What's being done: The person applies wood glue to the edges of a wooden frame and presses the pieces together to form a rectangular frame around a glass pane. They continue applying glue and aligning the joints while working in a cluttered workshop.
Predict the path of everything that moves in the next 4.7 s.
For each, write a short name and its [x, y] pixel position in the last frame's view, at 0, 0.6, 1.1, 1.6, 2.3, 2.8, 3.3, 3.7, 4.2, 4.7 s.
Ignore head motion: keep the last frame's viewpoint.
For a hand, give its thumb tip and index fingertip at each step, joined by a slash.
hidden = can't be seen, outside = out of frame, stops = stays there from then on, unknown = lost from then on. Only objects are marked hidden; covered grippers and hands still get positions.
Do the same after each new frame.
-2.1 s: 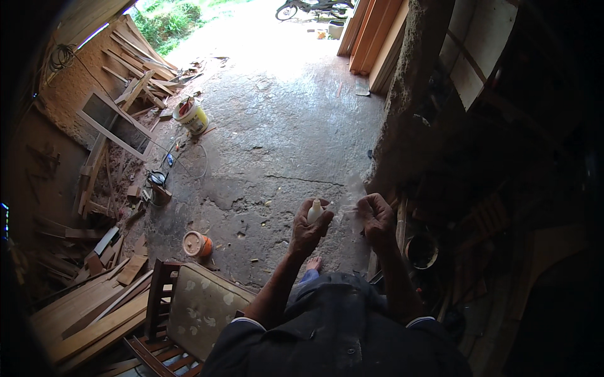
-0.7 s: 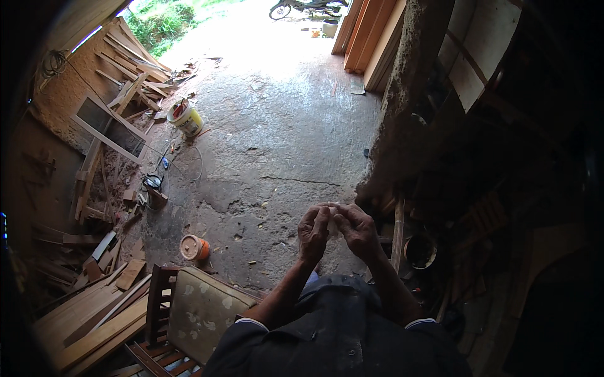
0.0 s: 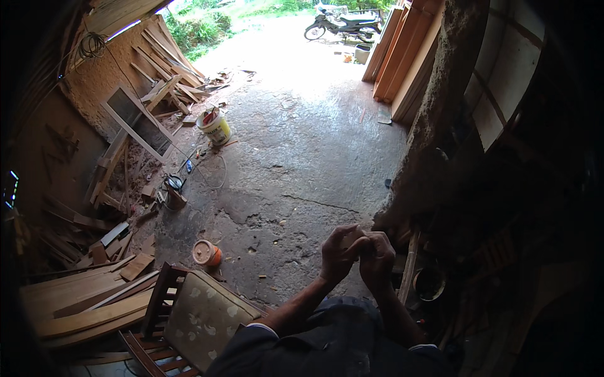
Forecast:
small white glue bottle: [350, 243] [340, 241] [340, 251] [336, 240] [336, 261] [322, 257] [334, 267] [332, 274] [333, 275] [342, 276]
left hand: [362, 239]/[356, 227] [348, 237]/[346, 236] [349, 246]/[352, 237] [330, 235]/[340, 226] [337, 256]/[356, 238] [321, 249]/[335, 240] [339, 266]/[352, 251] [331, 269]/[342, 265] [334, 271]/[343, 266] [340, 273]/[355, 266]
right hand: [363, 241]/[364, 237] [366, 232]/[375, 227] [347, 248]/[347, 243] [352, 248]/[355, 240] [364, 247]/[355, 223] [363, 255]/[364, 240] [357, 255]/[356, 235] [350, 264]/[348, 248] [352, 262]/[350, 260] [362, 261]/[361, 260]

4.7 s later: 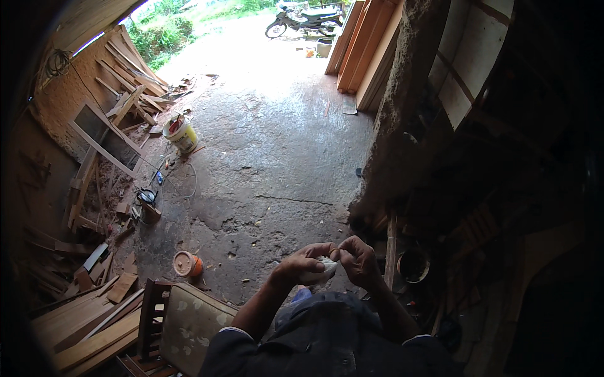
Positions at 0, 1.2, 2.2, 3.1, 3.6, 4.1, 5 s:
small white glue bottle: [323, 270] [322, 257] [326, 242] [324, 242] [322, 242] [320, 237] [347, 233]
left hand: [321, 267]/[335, 258] [330, 251]/[329, 243] [325, 240]/[322, 234] [340, 249]/[336, 241] [328, 237]/[327, 235] [321, 232]/[319, 230] [337, 250]/[332, 243]
right hand: [342, 252]/[341, 251] [339, 251]/[333, 244] [344, 261]/[348, 252] [335, 272]/[320, 239] [337, 251]/[338, 245] [336, 261]/[340, 252] [333, 256]/[320, 224]

